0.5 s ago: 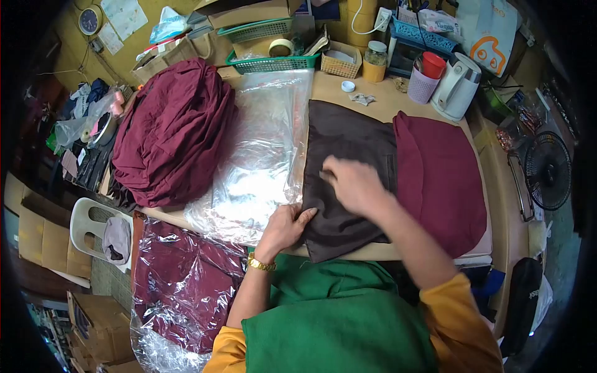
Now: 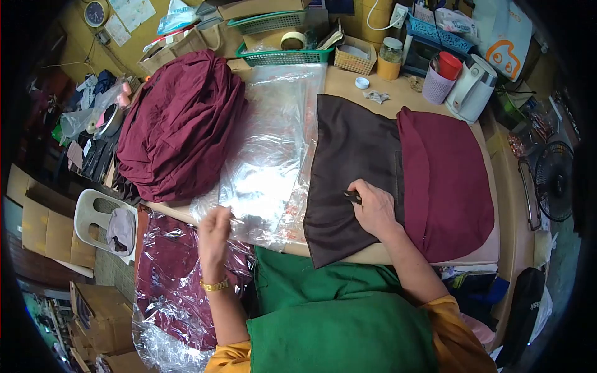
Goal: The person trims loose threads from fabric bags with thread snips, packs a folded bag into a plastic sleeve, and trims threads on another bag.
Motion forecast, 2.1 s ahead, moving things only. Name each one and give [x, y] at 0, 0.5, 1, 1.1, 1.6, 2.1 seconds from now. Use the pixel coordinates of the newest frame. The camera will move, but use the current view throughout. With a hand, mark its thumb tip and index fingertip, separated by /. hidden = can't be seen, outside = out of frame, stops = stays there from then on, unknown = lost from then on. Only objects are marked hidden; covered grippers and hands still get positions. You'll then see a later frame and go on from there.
black thread snips: [353, 196] [353, 200] [347, 205] [344, 202] [311, 225] [347, 177]
left hand: [228, 209]/[234, 215] [323, 229]/[313, 241] [265, 217]/[280, 235] [274, 220]/[285, 237] [276, 219]/[289, 240] [317, 241]/[309, 246]
right hand: [354, 198]/[355, 191] [346, 200]/[348, 189] [339, 212]/[343, 196] [334, 211]/[339, 193] [320, 228]/[321, 222] [337, 185]/[347, 170]

